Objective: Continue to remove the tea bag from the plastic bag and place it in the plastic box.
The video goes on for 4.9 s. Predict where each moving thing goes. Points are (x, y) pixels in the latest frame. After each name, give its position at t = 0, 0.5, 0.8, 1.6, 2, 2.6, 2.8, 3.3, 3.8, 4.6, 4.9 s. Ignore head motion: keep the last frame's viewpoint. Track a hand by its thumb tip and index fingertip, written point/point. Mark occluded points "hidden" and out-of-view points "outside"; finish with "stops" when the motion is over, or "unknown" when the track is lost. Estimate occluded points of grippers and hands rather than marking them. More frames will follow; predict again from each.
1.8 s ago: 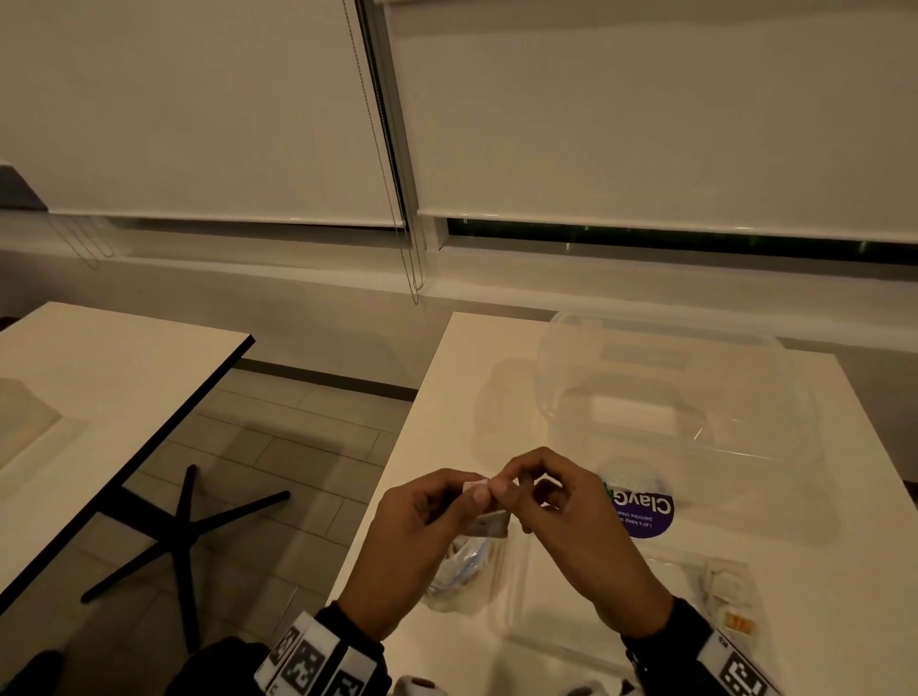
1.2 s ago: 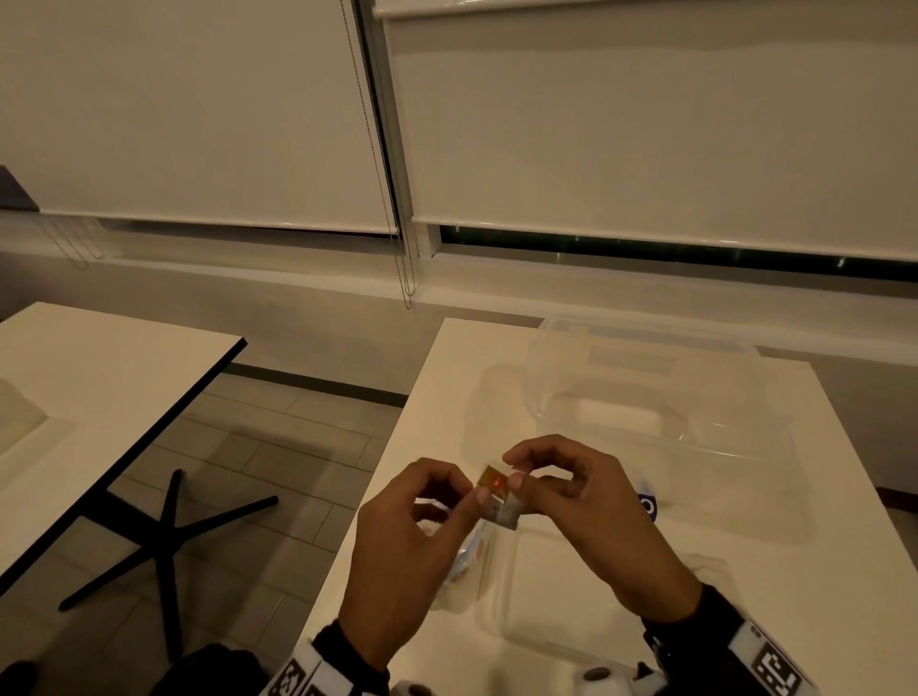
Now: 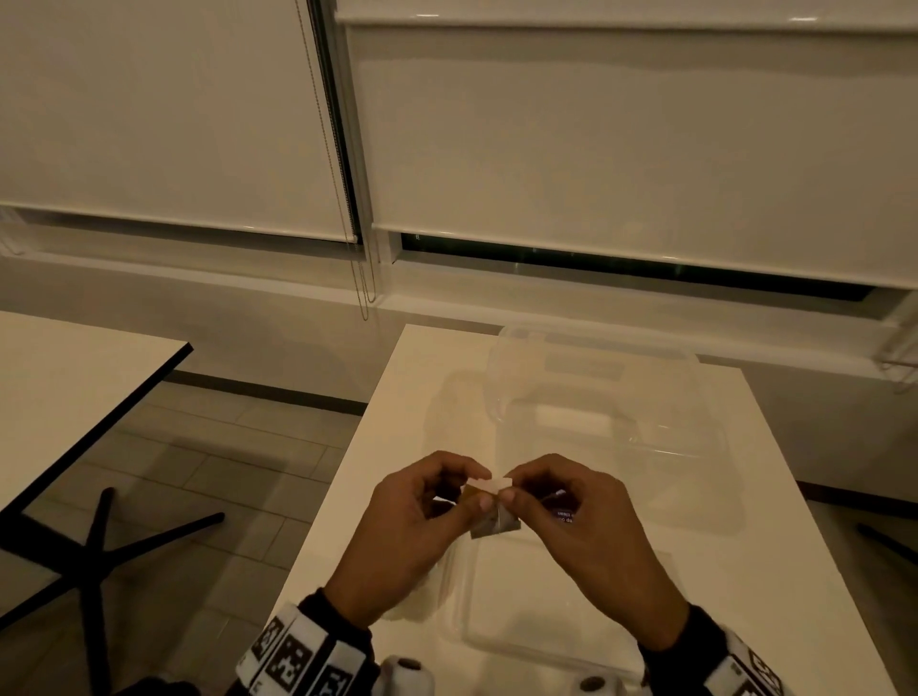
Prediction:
tea bag with orange tag: (493, 508) (509, 508) (531, 523) (604, 517) (637, 517) (646, 500) (655, 506) (733, 542) (704, 607) (673, 622) (676, 630)
left hand: (484, 496)/(489, 481) (510, 510)/(498, 486) (525, 509)/(517, 488) (582, 501)/(561, 484) (612, 502)/(584, 489) (612, 487)/(594, 479) (623, 485)/(606, 479) (695, 525)/(695, 509) (673, 610)/(668, 594) (635, 648)/(636, 636) (638, 648)/(638, 636)
right hand: (506, 494)/(502, 491) (524, 498)/(523, 497) (541, 501)/(542, 502) (603, 524)/(616, 501) (629, 520)/(634, 513) (622, 510)/(638, 506) (643, 511)/(647, 510) (718, 545)/(723, 538) (696, 610)/(699, 601) (672, 608)/(666, 609) (674, 617)/(672, 616)

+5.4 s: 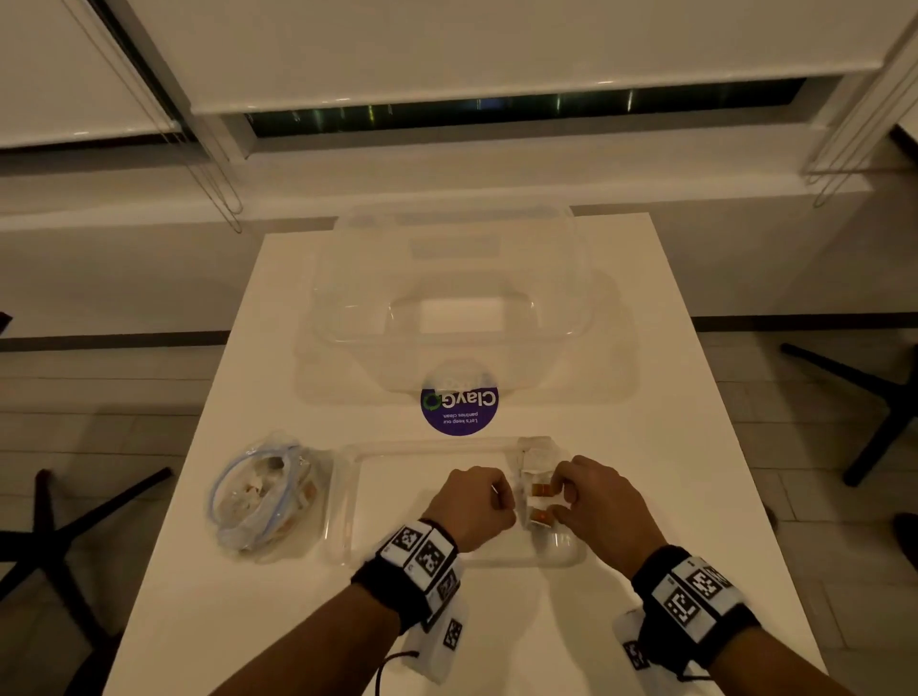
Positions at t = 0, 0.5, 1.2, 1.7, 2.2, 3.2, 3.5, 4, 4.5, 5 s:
white tea bag: hidden hidden hidden (176, 479) (242, 475) (270, 500) (267, 460) (287, 463) (292, 469) (301, 487)
left hand: (511, 514)/(511, 508) (251, 474)/(264, 474) (251, 467)/(251, 468) (160, 458)/(155, 460) (223, 492)/(218, 472) (243, 506)/(254, 484) (242, 459)/(250, 461) (261, 446)/(276, 446) (272, 447)/(274, 451) (277, 440)/(292, 449)
right hand: (549, 509)/(554, 496) (500, 495)/(505, 474) (327, 504)/(319, 488) (167, 490)/(163, 458) (257, 459)/(221, 448) (280, 461)/(268, 462) (280, 467)/(297, 432) (323, 458)/(321, 427) (305, 461)/(311, 446) (310, 466)/(308, 467)

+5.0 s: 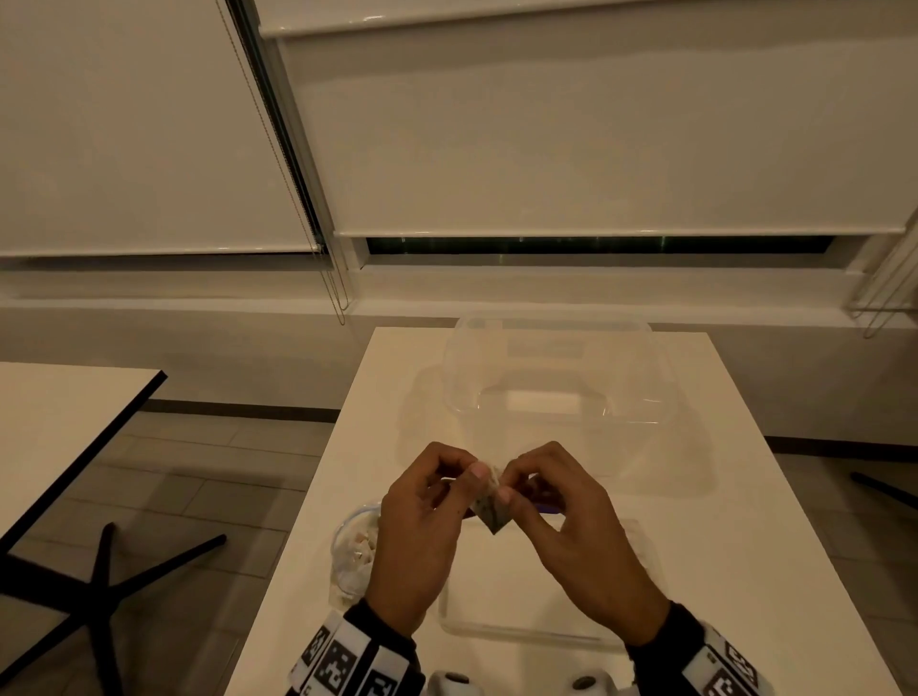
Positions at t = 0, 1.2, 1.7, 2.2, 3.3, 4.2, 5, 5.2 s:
white tea bag: (492, 507) (509, 493) (514, 509) (608, 501) (630, 597) (635, 611) stops
left hand: (476, 468)/(483, 478) (496, 476)/(500, 486) (516, 479)/(521, 484) (604, 522)/(590, 502) (615, 595)/(620, 594) (610, 615)/(611, 601) (380, 541)/(383, 538) (387, 540)/(386, 540)
right hand: (499, 490)/(500, 490) (521, 485)/(526, 463) (518, 517)/(522, 484) (605, 520)/(619, 478) (650, 581)/(648, 581) (649, 598)/(640, 583) (441, 548)/(425, 532) (433, 553)/(420, 538)

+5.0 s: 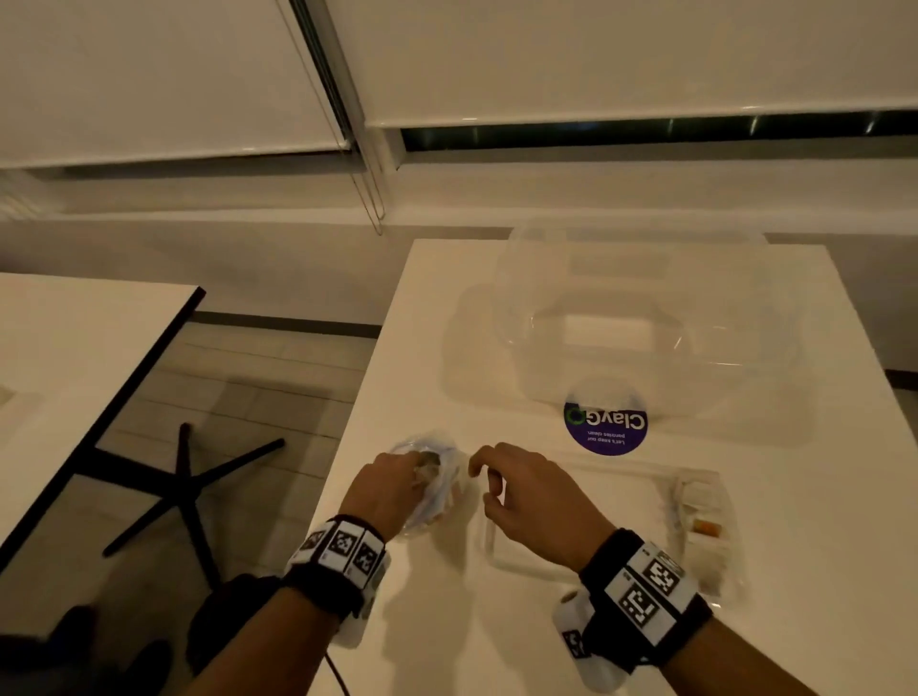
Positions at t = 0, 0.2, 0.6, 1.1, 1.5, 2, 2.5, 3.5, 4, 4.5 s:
white tea bag: hidden hidden hidden (395, 453) (403, 450) (448, 443) (458, 463) (492, 448) (495, 468) (478, 469)
left hand: (421, 476)/(425, 472) (429, 474)/(428, 472) (421, 460)/(417, 456) (396, 449)/(390, 459) (401, 445)/(407, 449) (418, 419)/(436, 424) (450, 434)/(454, 436) (488, 442)/(491, 426) (472, 424)/(490, 438) (492, 436)/(490, 440)
right hand: (487, 495)/(470, 477) (478, 497)/(464, 481) (465, 481)/(454, 467) (444, 466)/(437, 447) (414, 453)/(407, 428) (445, 455)/(452, 441) (463, 444)/(459, 433) (511, 429)/(500, 437) (518, 443)/(506, 413) (500, 475)/(499, 434)

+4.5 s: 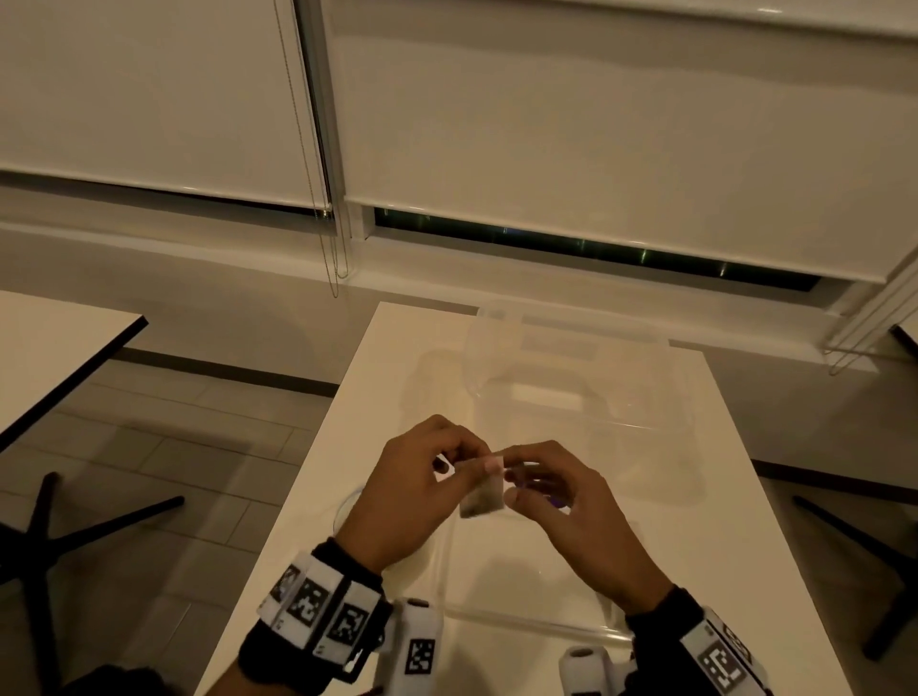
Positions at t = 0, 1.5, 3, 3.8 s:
white tea bag: (482, 488) (478, 460) (482, 456) (476, 470)
left hand: (495, 461)/(493, 464) (461, 440)/(470, 447) (474, 434)/(483, 440) (477, 438)/(488, 438)
right hand: (504, 491)/(498, 460) (497, 467)/(504, 460) (495, 465)/(496, 460) (489, 471)/(483, 465)

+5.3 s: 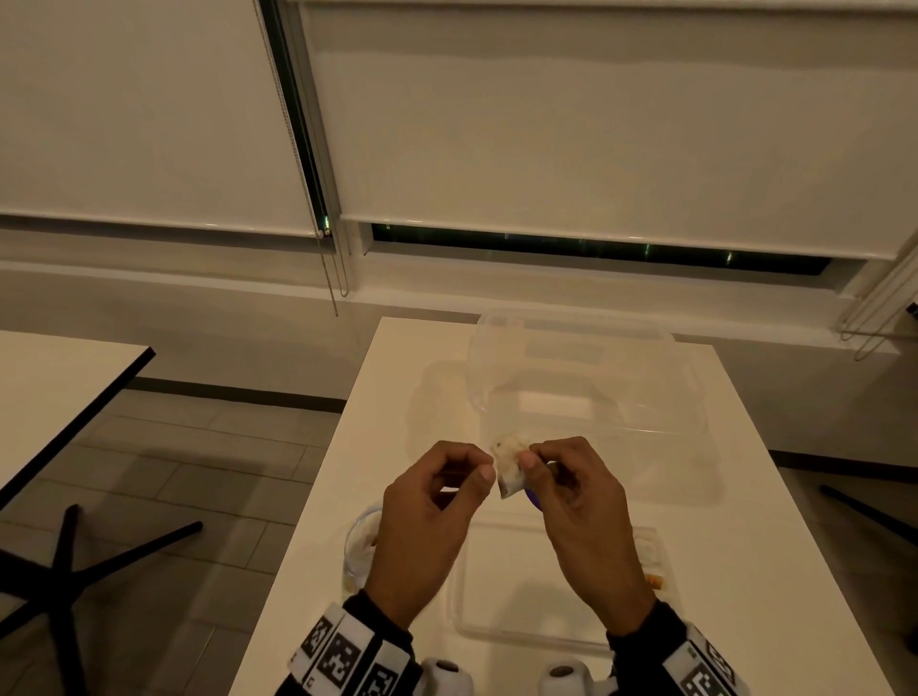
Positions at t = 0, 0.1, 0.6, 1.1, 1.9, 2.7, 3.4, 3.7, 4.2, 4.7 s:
white tea bag: (509, 466) (511, 468) (510, 462) (507, 469) (475, 483) (523, 487) (623, 505) (624, 507) (609, 536) (607, 541)
left hand: (486, 471)/(488, 468) (490, 476)/(488, 463) (499, 479)/(492, 462) (502, 479)/(491, 468) (471, 476)/(451, 477) (510, 495)/(512, 494) (616, 506)/(599, 525) (614, 521)/(601, 525) (600, 546)/(589, 548) (589, 559)/(586, 553)
right hand: (525, 459)/(517, 464) (530, 461)/(521, 463) (509, 486)/(532, 451) (517, 476)/(516, 481) (480, 480)/(483, 475) (530, 486)/(542, 468) (639, 483)/(635, 477) (635, 491)/(628, 483) (624, 518)/(612, 512) (622, 525)/(614, 520)

